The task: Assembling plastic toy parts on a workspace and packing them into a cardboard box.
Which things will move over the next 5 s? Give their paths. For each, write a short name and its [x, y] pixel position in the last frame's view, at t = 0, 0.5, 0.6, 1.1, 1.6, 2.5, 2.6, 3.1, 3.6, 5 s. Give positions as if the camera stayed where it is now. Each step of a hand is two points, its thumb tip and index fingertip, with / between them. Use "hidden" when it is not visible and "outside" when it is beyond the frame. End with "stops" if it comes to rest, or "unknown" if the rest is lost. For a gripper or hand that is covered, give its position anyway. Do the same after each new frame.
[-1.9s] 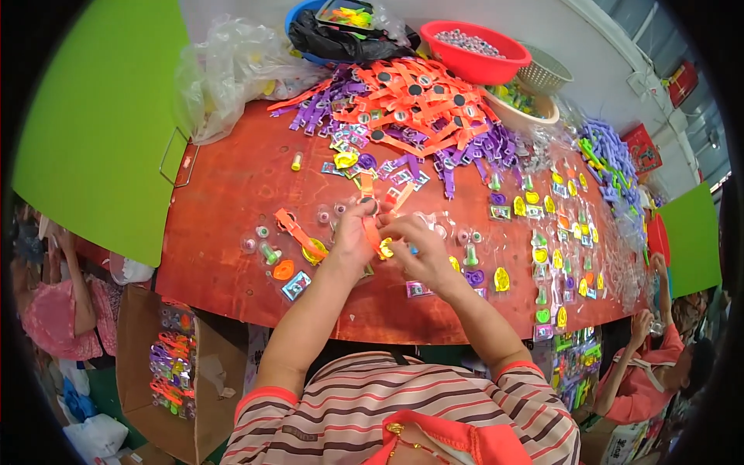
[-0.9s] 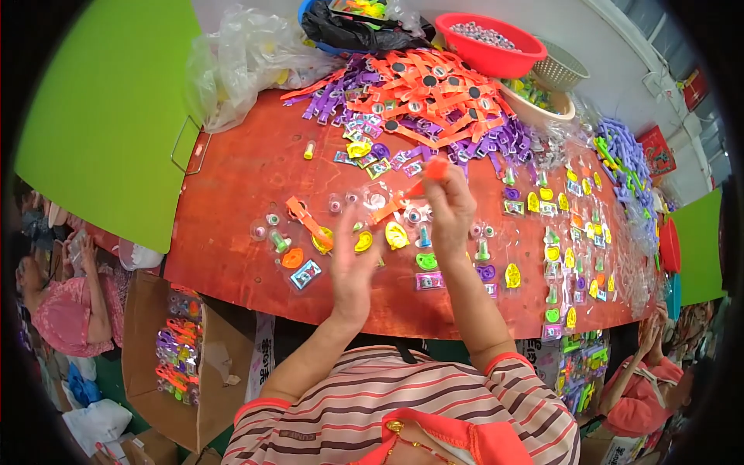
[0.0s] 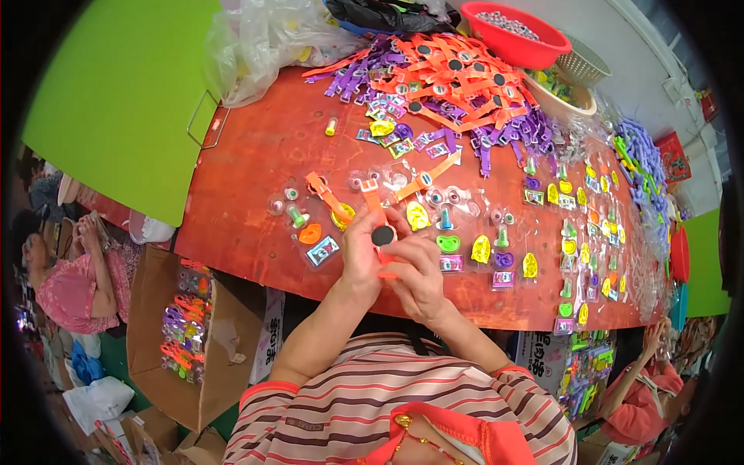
orange toy watch: [382, 236] [392, 248] [392, 244] [390, 245] [389, 245] [383, 226] [394, 212] [404, 173] hidden [408, 190]
orange toy watch: [424, 180] [424, 180] [424, 180] [424, 180] [424, 180] [433, 160] [458, 133] [466, 137] [466, 137] [383, 195]
left hand: [373, 207]/[387, 206] [376, 214]/[383, 205] [380, 217]/[387, 209] [411, 247]/[418, 227] [374, 242]/[376, 226] [360, 188]/[373, 179] [370, 173]/[386, 164] [367, 148]/[367, 133] [400, 195]/[400, 171] [367, 169]/[378, 163]
right hand: [390, 272]/[384, 264] [409, 237]/[400, 249] [408, 233]/[398, 243] [426, 220]/[417, 211] [452, 232]/[440, 242] [438, 168]/[436, 154] [458, 137]/[473, 115] [413, 193]/[413, 167] [407, 197]/[409, 179] [447, 190]/[438, 162]

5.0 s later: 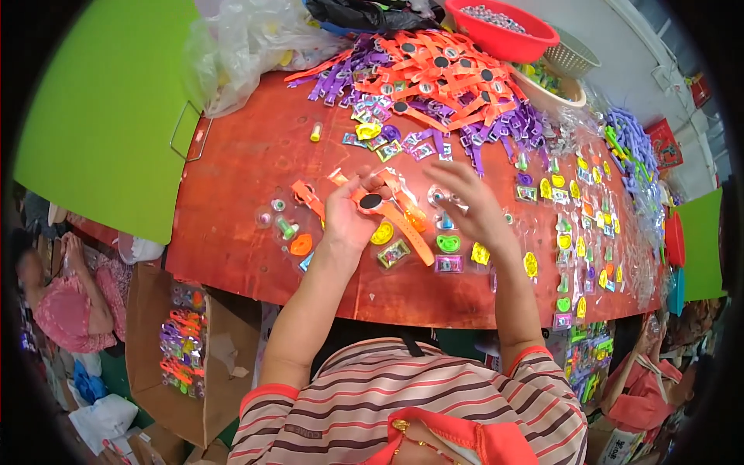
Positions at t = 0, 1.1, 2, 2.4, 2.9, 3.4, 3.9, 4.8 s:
orange toy watch: [372, 202] [417, 245] [472, 257] [490, 229] [501, 198] [508, 202] [510, 204] [505, 219]
left hand: [354, 176]/[366, 170] [403, 234]/[414, 205] [447, 270]/[459, 233] [459, 234]/[470, 217] [462, 205]/[479, 186] [463, 218]/[479, 201] [464, 225]/[479, 205] [480, 234]/[481, 207]
right hand: [438, 195]/[427, 168] [425, 216]/[416, 225] [497, 235]/[486, 241] [474, 254]/[480, 236] [472, 227]/[477, 207] [472, 233]/[474, 217] [467, 236]/[469, 224] [426, 127]/[428, 120]

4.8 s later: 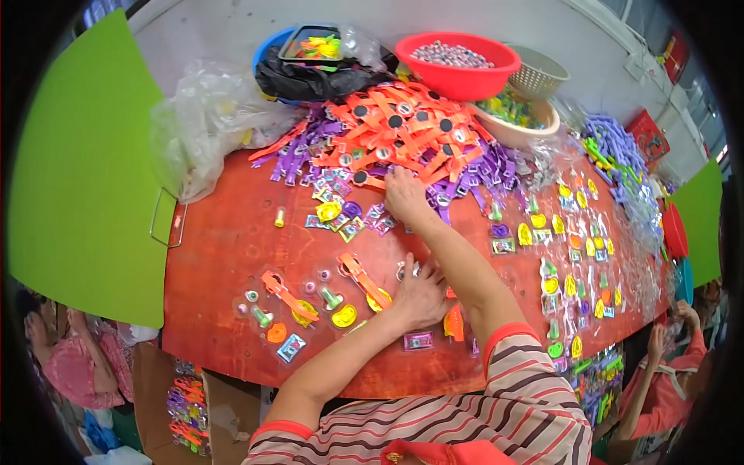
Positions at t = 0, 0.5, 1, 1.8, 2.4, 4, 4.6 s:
orange toy watch: [363, 178] [385, 242] [395, 287] [407, 315] [420, 325] [474, 322] [508, 285]
left hand: [455, 297]/[454, 268] [375, 235]/[388, 233] [390, 269]/[402, 266] [397, 288]/[407, 271] [412, 304]/[423, 277] [466, 301]/[472, 288] [488, 304]/[504, 280]
right hand: [391, 189]/[392, 182] [411, 260]/[416, 253] [411, 323]/[397, 311] [415, 304]/[406, 311] [425, 307]/[418, 315] [481, 347]/[477, 345] [509, 301]/[505, 295]

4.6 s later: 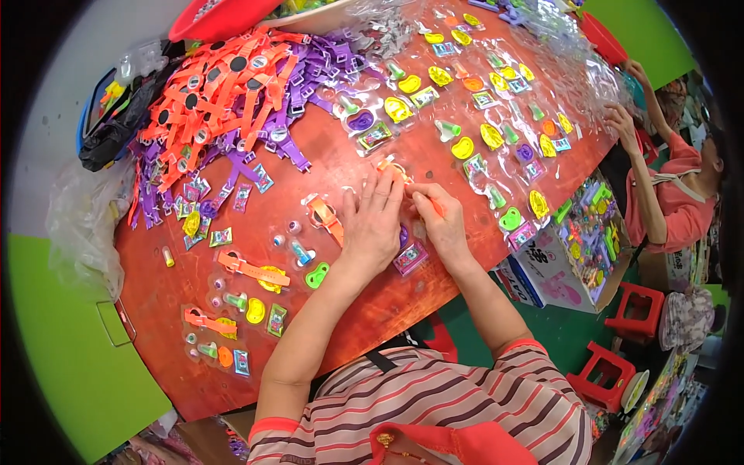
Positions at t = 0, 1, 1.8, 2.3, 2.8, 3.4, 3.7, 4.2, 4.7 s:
orange toy watch: [401, 180] [418, 203] [362, 227] [362, 227] [362, 227] [362, 227] [362, 227] [362, 227] [387, 226]
left hand: [393, 212]/[394, 176] [401, 209]/[403, 180] [361, 251]/[360, 227] [374, 271]/[376, 245] stops
right hand: [416, 195]/[410, 189] [438, 202]/[439, 197] [383, 203]/[380, 195] [364, 204]/[365, 194] [360, 187]/[361, 181] [355, 205]/[360, 197] [359, 210]/[358, 204] [415, 183]/[425, 163] [426, 184]/[434, 168]

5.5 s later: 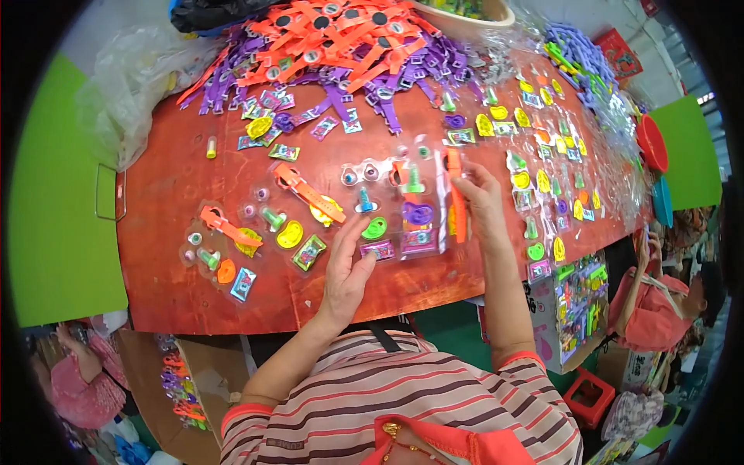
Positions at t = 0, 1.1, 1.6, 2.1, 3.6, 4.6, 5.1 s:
orange toy watch: [456, 186] [253, 190] [178, 236] [161, 246] [140, 364] [135, 363] [175, 419]
clear blister tray with purple pacifier and pink packet: [429, 200] [279, 214] [274, 215] [205, 246] [157, 363] [148, 367] [197, 420]
left hand: [372, 257]/[368, 221] [295, 269]/[272, 236] [309, 261]/[288, 234] [229, 287]/[209, 265] [162, 374]/[160, 368] [149, 380]/[146, 374] [196, 428]/[195, 423]
right hand: [455, 177]/[458, 161] [322, 168]/[322, 149] [338, 164]/[331, 159] [238, 190]/[239, 185] [147, 346]/[148, 336] [137, 357]/[139, 345] [187, 412]/[185, 402]

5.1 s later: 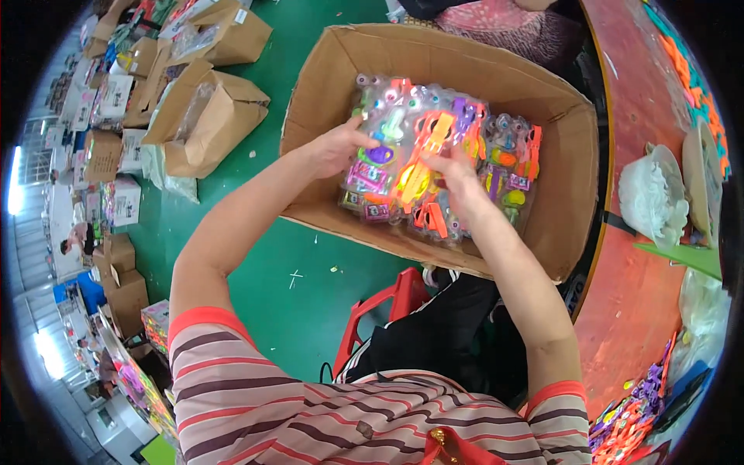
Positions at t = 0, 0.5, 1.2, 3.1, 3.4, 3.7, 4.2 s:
orange toy watch: [430, 144] [404, 162] [528, 164] hidden hidden hidden hidden
clear blister tray with purple pacifier and pink packet: [395, 151] [377, 169] [498, 170] hidden hidden hidden hidden
left hand: [381, 142]/[376, 115] [359, 166]/[352, 143] [478, 167]/[462, 133] [511, 116]/[526, 101] [628, 309]/[648, 296] [610, 397]/[629, 390] [520, 450]/[533, 455]
right hand: [423, 152]/[431, 139] [396, 173]/[403, 162] [511, 172]/[509, 150] [556, 441]/[571, 445] outside [532, 464]/outside outside

